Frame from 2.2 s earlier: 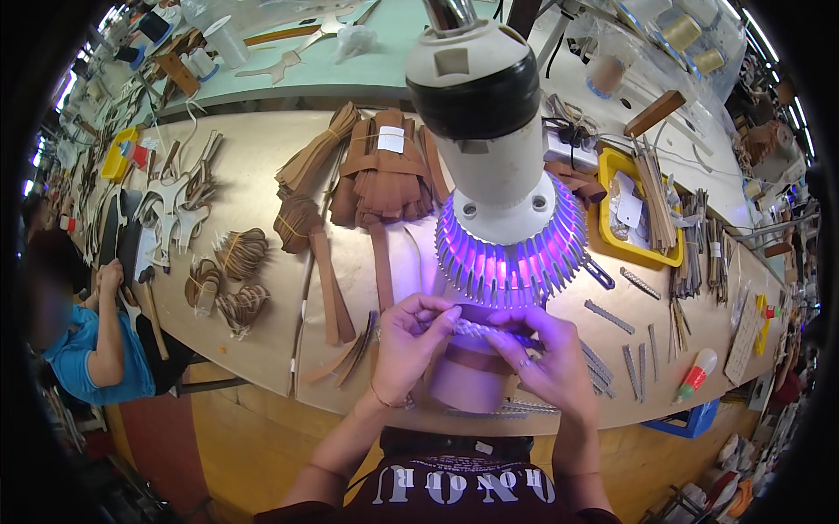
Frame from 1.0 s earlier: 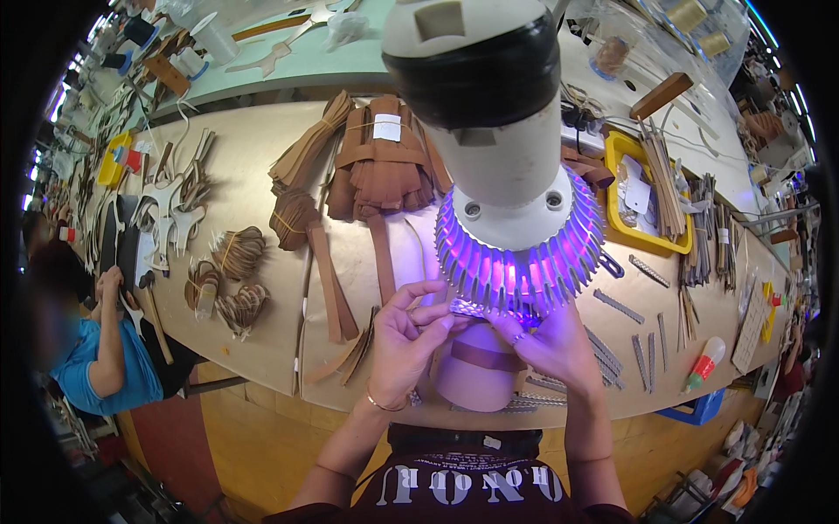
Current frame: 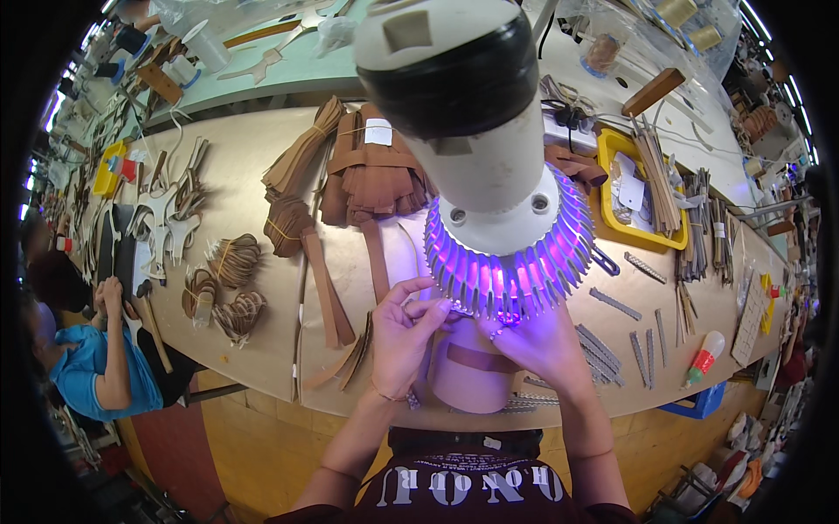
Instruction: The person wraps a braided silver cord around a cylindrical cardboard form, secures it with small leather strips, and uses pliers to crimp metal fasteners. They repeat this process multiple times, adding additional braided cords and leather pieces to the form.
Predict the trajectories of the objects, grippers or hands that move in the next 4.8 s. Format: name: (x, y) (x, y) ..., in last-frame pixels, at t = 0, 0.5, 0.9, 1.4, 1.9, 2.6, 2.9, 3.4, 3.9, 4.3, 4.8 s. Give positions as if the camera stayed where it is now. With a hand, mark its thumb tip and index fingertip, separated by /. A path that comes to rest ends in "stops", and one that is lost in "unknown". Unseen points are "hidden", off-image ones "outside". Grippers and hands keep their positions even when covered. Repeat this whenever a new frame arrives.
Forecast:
braided silver cord: (475, 314) (488, 315) (514, 317) (488, 313) (489, 314) (503, 315) (500, 316) (497, 317) (489, 318) (499, 321) (493, 317)
left hand: (444, 302)/(433, 280) (455, 304)/(449, 292) (457, 341)/(458, 313) (450, 346)/(457, 312) (460, 353)/(481, 327) (471, 361)/(488, 323) (471, 369)/(486, 325) (472, 372)/(483, 325) (474, 384)/(485, 325) (480, 385)/(489, 323) (480, 390)/(492, 325)
right hand: (483, 317)/(489, 292) (474, 326)/(481, 279) (522, 323)/(547, 320) (532, 327)/(539, 333) (533, 323)/(536, 333) (542, 333)/(547, 339) (534, 330)/(534, 338) (529, 333)/(525, 337) (525, 332)/(512, 337) (544, 345)/(542, 342) (531, 332)/(524, 334)

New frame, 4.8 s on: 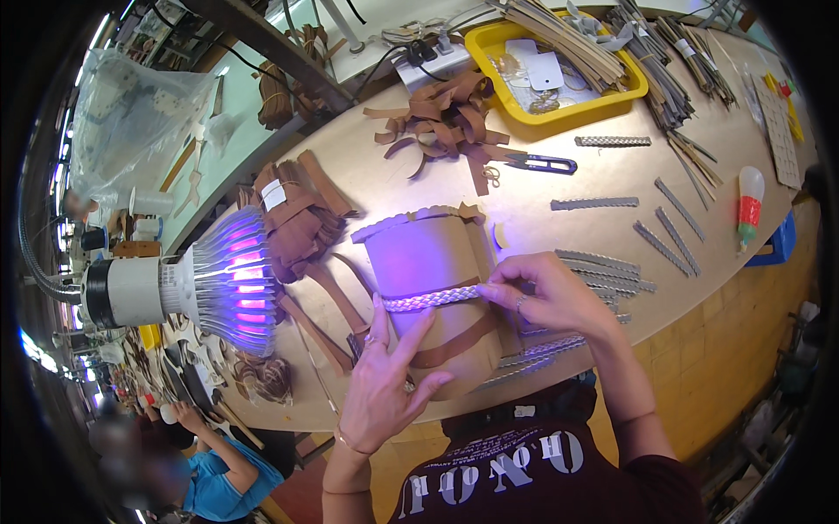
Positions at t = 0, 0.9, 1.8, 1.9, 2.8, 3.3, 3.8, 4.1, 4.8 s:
braided silver cord: (433, 299) (428, 301) (414, 286) (413, 304) (431, 263) (442, 238) (457, 245) (461, 242) (464, 240)
brown leather backing strip: (435, 291) (435, 291) (420, 292) (418, 310) (392, 233) (452, 236) (471, 235) (477, 231) (479, 232)
dark metal thread snips: (541, 164) (541, 164) (541, 164) (541, 164) (549, 178) (483, 256) (487, 261) (490, 260) (498, 263)
left hand: (453, 374)/(430, 309) (454, 381)/(426, 312) (415, 348)/(378, 300) (424, 344)/(399, 291) (388, 258)/(395, 243) (444, 254)/(446, 237) (459, 259)/(461, 244) (461, 251)/(463, 239) (469, 248)/(473, 241)
right hand: (483, 293)/(489, 294) (475, 297)/(483, 299) (465, 310)/(476, 296) (458, 323)/(472, 305) (544, 179)/(552, 172) (493, 254)/(465, 254) (496, 249)/(492, 293) (496, 244)/(496, 291) (504, 245)/(500, 281)

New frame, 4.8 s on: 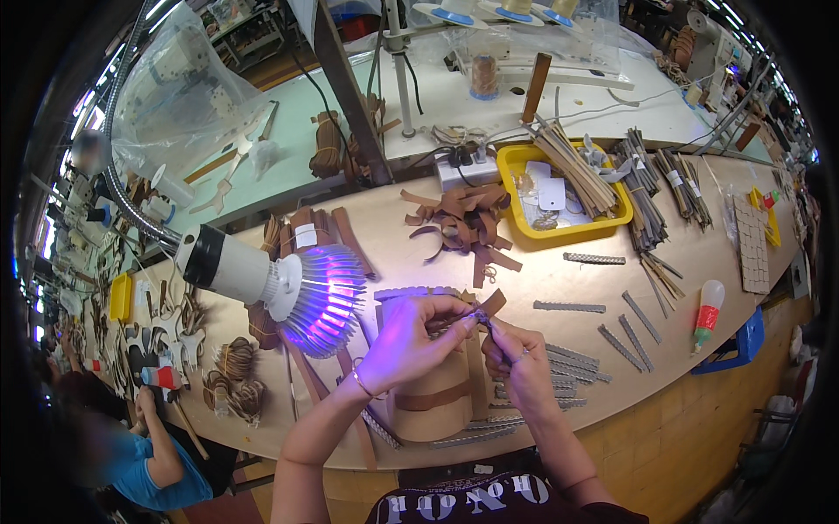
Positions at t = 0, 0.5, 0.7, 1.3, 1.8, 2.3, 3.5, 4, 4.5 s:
braided silver cord: (467, 316) (468, 318) (471, 316) (477, 313) (342, 391) hidden hidden hidden hidden
brown leather backing strip: (480, 312) (480, 316) (482, 313) (473, 313) (345, 393) hidden hidden hidden hidden
dark metal thread snips: (493, 335) (491, 334) (492, 331) (506, 326) (553, 292) (546, 304) (559, 291) stops
short brown leather strip: hidden hidden hidden hidden hidden hidden (352, 343) (424, 337) (421, 351)
left hand: (470, 322)/(473, 318) (473, 327)/(476, 323) (476, 322)/(478, 318) (481, 317)/(481, 314) (333, 415)/(339, 412) (363, 451)/(360, 446) (350, 340)/(348, 338) (417, 381)/(386, 329) (395, 353)/(378, 330)
right hand: (498, 324)/(489, 351) (498, 326)/(493, 361) (499, 322)/(494, 352) (516, 308)/(491, 310) (551, 295)/(542, 284) (544, 306)/(535, 294) (519, 318)/(524, 301) (426, 370)/(419, 371) (454, 357)/(470, 362)

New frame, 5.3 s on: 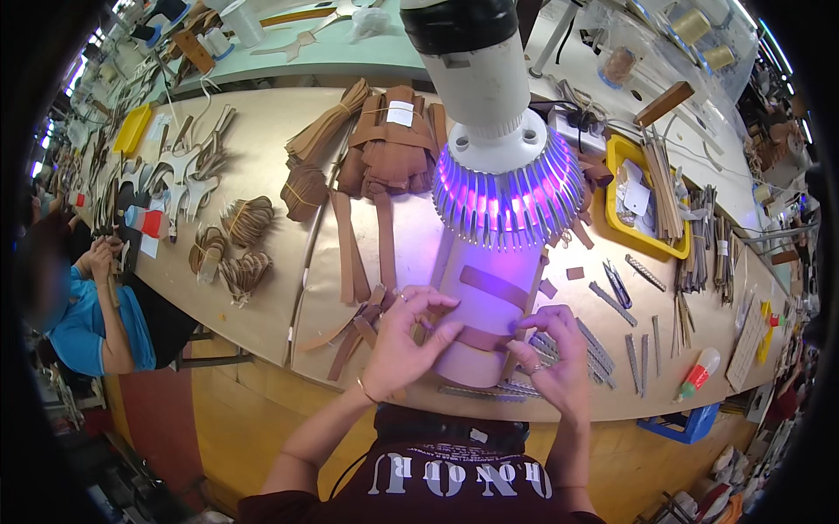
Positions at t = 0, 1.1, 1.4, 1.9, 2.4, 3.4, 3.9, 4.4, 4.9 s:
long brown leather strip: (387, 245) (392, 246) (415, 270) (454, 252) (526, 231) (525, 251) (511, 307) (503, 311) (486, 301)
left hand: (456, 321)/(451, 309) (399, 207)/(390, 202) (430, 272)/(430, 262) (364, 206)/(365, 191) (452, 242)/(456, 236) (447, 230)/(460, 216) (436, 296)/(446, 281) (444, 285)/(446, 285) (446, 260)/(443, 249)
right hand: (513, 344)/(530, 328) (525, 313)/(537, 307) (446, 270)/(447, 275) (519, 246)/(507, 252) (582, 224)/(569, 232) (612, 265)/(605, 266) (575, 329)/(596, 317) (567, 329)/(594, 318) (535, 305)/(546, 290)

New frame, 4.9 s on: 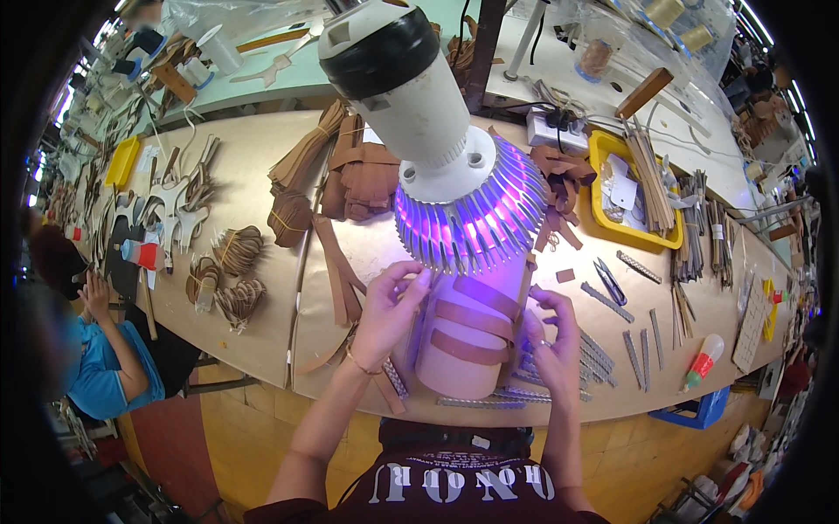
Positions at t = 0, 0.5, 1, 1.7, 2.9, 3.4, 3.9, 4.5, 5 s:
short brown leather strip: (486, 295) (477, 279) (485, 272) stops
braided silver cord: (607, 301) (607, 301) (607, 301) (598, 287) (477, 276) (475, 271) (473, 265) stops
left hand: (432, 280)/(430, 268) (434, 260)/(434, 261) (435, 264)/(433, 252) (412, 254)/(409, 233) (437, 271)/(441, 269) (452, 268)/(450, 254) (451, 264)/(450, 246) (440, 269)/(437, 241) (437, 270)/(432, 240)
right hand: (525, 316)/(536, 300) (510, 287)/(520, 279) (550, 290)/(562, 275) (599, 297)/(600, 288) (514, 291)/(510, 282) (511, 273)/(512, 264) (504, 275)/(502, 258) (494, 281)/(501, 252) (497, 284)/(497, 258)

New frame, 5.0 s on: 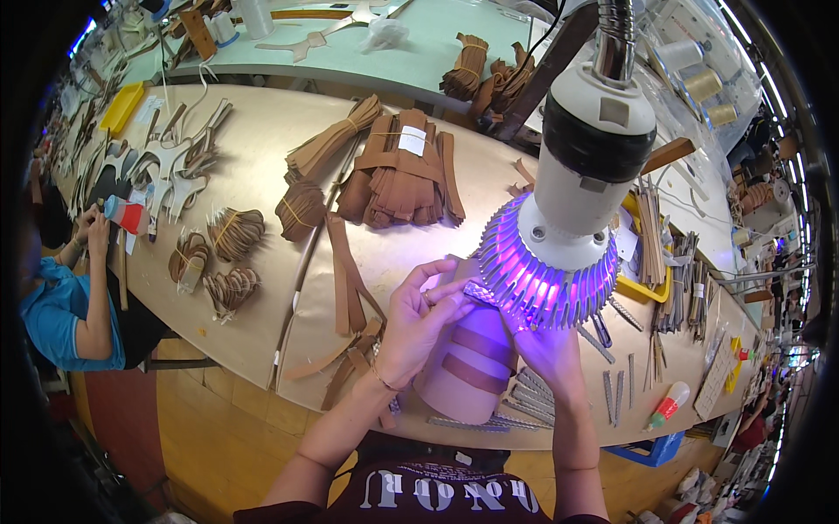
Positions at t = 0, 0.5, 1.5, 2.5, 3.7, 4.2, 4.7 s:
braided silver cord: (493, 297) (495, 299) (490, 299) hidden (507, 309) (505, 308) (510, 312)
left hand: (456, 295)/(453, 263) (463, 297)/(453, 263) (459, 296)/(450, 259) (458, 280)/(449, 258) (450, 281)/(445, 268) (442, 298)/(441, 278) (488, 376)/(496, 320)
right hand: (510, 317)/(514, 292) (519, 311)/(510, 290) (510, 311)/(508, 291) (505, 314)/(509, 289) (531, 327)/(533, 337) (531, 325)/(539, 315) (530, 315)/(535, 300)

